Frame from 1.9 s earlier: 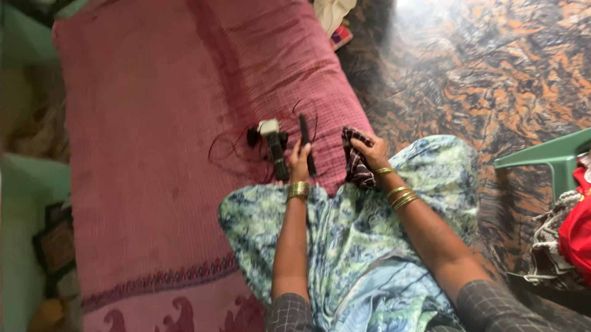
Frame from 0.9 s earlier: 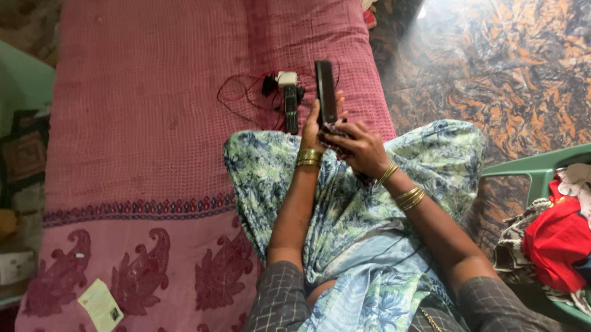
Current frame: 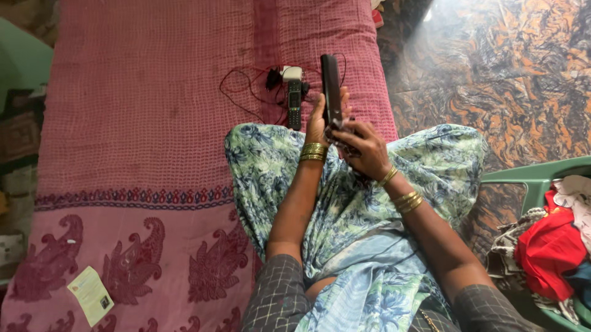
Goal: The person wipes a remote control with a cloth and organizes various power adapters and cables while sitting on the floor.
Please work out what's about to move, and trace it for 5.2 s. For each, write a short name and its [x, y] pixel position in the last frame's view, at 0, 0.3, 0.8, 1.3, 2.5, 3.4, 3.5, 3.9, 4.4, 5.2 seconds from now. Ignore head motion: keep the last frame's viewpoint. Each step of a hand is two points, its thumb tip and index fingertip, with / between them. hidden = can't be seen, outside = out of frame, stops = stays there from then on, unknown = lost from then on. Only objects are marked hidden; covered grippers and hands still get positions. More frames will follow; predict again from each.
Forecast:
dark plaid cloth: [342, 141] [369, 76] [345, 127] [380, 131] [377, 132] [377, 123] [377, 124] [381, 125] [404, 100] [385, 109]
long black remote control: [331, 92] [356, 100] [334, 90] [339, 93] [349, 97] stops
white charger with red cable: [292, 73] [292, 73] [292, 73] [292, 73] [309, 69] [279, 54] [283, 74] [330, 15] [389, 43] [384, 45]
left hand: [320, 95]/[337, 88] [349, 95]/[357, 80] [325, 99]/[335, 92] [335, 114]/[328, 94] [302, 73]/[302, 66] [282, 60]/[266, 60] [280, 65]/[267, 64] [310, 14]/[321, 39] [373, 54]/[359, 20] [393, 52]/[375, 19]
right hand: [340, 150]/[335, 133] [362, 73]/[367, 57] [345, 125]/[345, 110] [388, 109]/[383, 108] [384, 109]/[376, 108] [386, 100]/[378, 99] [386, 102]/[378, 101] [390, 104]/[381, 101] [415, 76]/[407, 68] [388, 59]/[376, 54]

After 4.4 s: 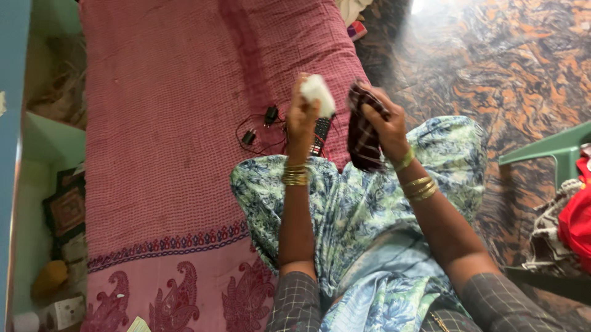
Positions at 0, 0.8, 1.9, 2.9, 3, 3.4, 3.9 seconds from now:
dark plaid cloth: [364, 129] [346, 143] [346, 158] [333, 105] [322, 88] [319, 75] [335, 100]
white charger with red cable: [318, 94] [313, 96] [294, 94] [94, 149] [147, 115] [274, 89] [294, 85]
left hand: [317, 100]/[300, 74] [329, 97]/[304, 75] [288, 92]/[269, 69] [101, 138]/[77, 139] [162, 116]/[126, 100] [292, 88]/[267, 58] [308, 89]/[292, 61]
right hand: [366, 107]/[359, 100] [333, 101]/[323, 98] [325, 139]/[319, 135] [322, 87]/[327, 82] [315, 61]/[317, 54] [307, 45]/[303, 36] [308, 83]/[317, 71]

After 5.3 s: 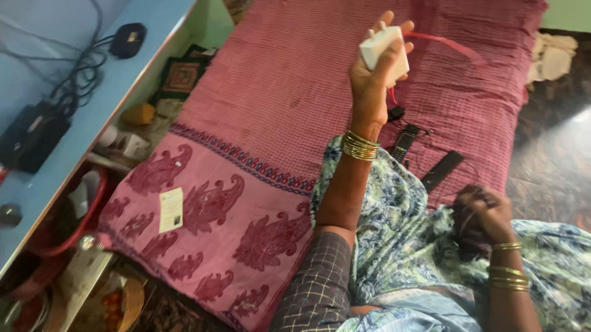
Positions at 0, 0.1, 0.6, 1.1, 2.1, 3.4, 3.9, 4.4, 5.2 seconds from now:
dark plaid cloth: [471, 221] [483, 211] [504, 218] [477, 211] [449, 137] [438, 197] [554, 245] [523, 235] [528, 223]
white charger with red cable: [384, 53] [394, 58] [425, 121] [427, 114] [434, 141] [394, 104] [404, 103] [409, 148] [406, 143]
left hand: [395, 48]/[386, 18] [405, 49]/[399, 24] [416, 105]/[433, 105] [412, 102]/[429, 97] [426, 127]/[446, 130] [390, 95]/[388, 92] [412, 105]/[405, 91] [414, 150]/[419, 137] [436, 179]/[430, 168]
right hand: [469, 201]/[465, 196] [491, 186]/[486, 186] [506, 190]/[506, 193] [459, 179]/[473, 173] [441, 131]/[444, 121] [437, 175]/[438, 167] [583, 229]/[569, 221] [545, 219]/[534, 211] [552, 207]/[541, 200]

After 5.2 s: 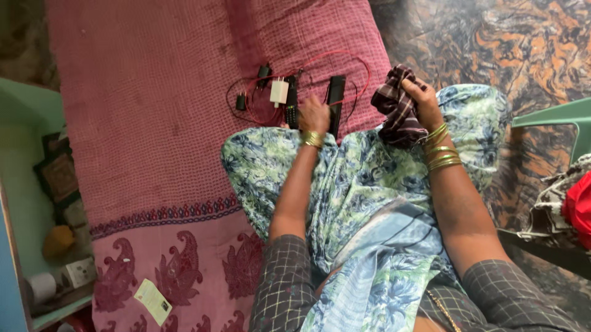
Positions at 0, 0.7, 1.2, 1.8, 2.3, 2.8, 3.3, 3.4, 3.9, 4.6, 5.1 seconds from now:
dark plaid cloth: [398, 107] [397, 106] [393, 108] [401, 102] [399, 114] [406, 98] [404, 102] [405, 101] [384, 116] [403, 108] [396, 120]
white charger with red cable: [279, 91] [276, 82] [271, 64] [299, 73] [299, 73] [299, 73] [295, 86] [293, 90] [274, 113] [305, 86] [305, 86]
left hand: [324, 104]/[314, 97] [275, 91]/[255, 82] [279, 83]/[269, 74] [323, 127]/[321, 121] [285, 79]/[289, 89] [201, 37]/[228, 30] [26, 163]/[49, 120] [11, 184]/[38, 141] [9, 156]/[48, 126] [255, 110]/[246, 110] [293, 112]/[288, 114]
right hand: [406, 82]/[397, 78] [406, 81]/[397, 78] [399, 86]/[392, 83] [411, 81]/[404, 79] [404, 88]/[395, 88] [415, 73]/[407, 69] [409, 76]/[403, 72] [410, 77]/[404, 72] [389, 90]/[383, 85] [408, 82]/[401, 78] [400, 95]/[392, 92]

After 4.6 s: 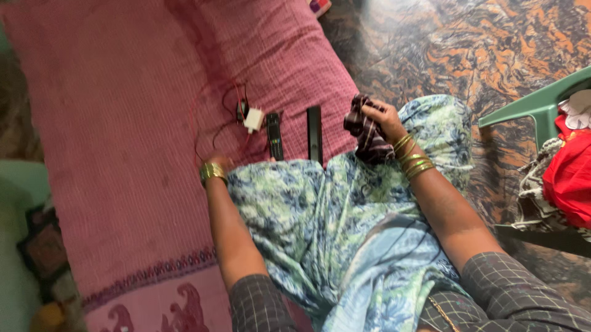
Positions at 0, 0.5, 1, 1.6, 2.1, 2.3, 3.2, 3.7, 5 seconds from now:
dark plaid cloth: [368, 131] [364, 143] [364, 147] [366, 142] [363, 150] [351, 149] [334, 182] [329, 189] [390, 120]
black charger with black cable: hidden hidden hidden [171, 139] [130, 262] outside [284, 142] [271, 143] outside
left hand: [234, 159]/[226, 160] [270, 154]/[266, 156] [274, 147]/[270, 151] [165, 140]/[153, 135] [125, 303]/[73, 276] outside [277, 154]/[268, 136] [266, 154]/[259, 137] outside/[98, 325]
right hand: [365, 108]/[359, 105] [361, 120]/[354, 119] [362, 123]/[354, 120] [363, 119]/[355, 117] [359, 129]/[352, 124] [349, 129]/[340, 119] [313, 165]/[303, 152] [309, 178]/[295, 157] [381, 116]/[387, 108]

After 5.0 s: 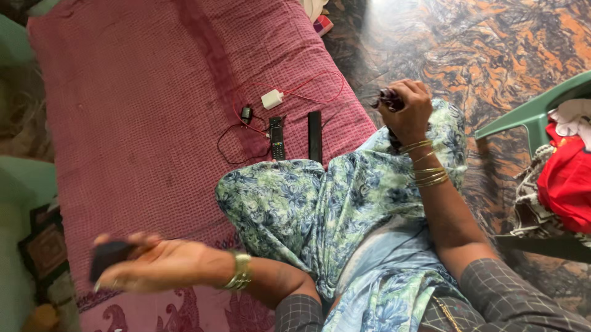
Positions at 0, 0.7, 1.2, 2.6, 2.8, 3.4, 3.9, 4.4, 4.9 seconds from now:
dark plaid cloth: [390, 103] [344, 122] [380, 107] [358, 116] [359, 117] [359, 114] [341, 98] [329, 100] [363, 146]
white charger with red cable: [272, 99] [272, 99] [272, 99] [274, 78] [281, 75] [273, 48] [325, 79] [311, 95] [324, 109]
black charger with black cable: [111, 260] [286, 139] [174, 173] [232, 131] stops
left hand: [99, 282]/[106, 249] [305, 131]/[302, 128] [161, 173]/[163, 166] [273, 89]/[274, 84] [282, 82]/[279, 76] [254, 54]/[271, 49] [320, 85]/[320, 65] [310, 101]/[309, 77] [343, 110]/[318, 84]
right hand: [381, 99]/[388, 91] [331, 120]/[336, 114] [372, 102]/[377, 96] [362, 86]/[363, 91] [363, 89]/[362, 92] [362, 87]/[362, 88] [337, 99]/[345, 75] [330, 105]/[329, 87] [348, 129]/[346, 107]

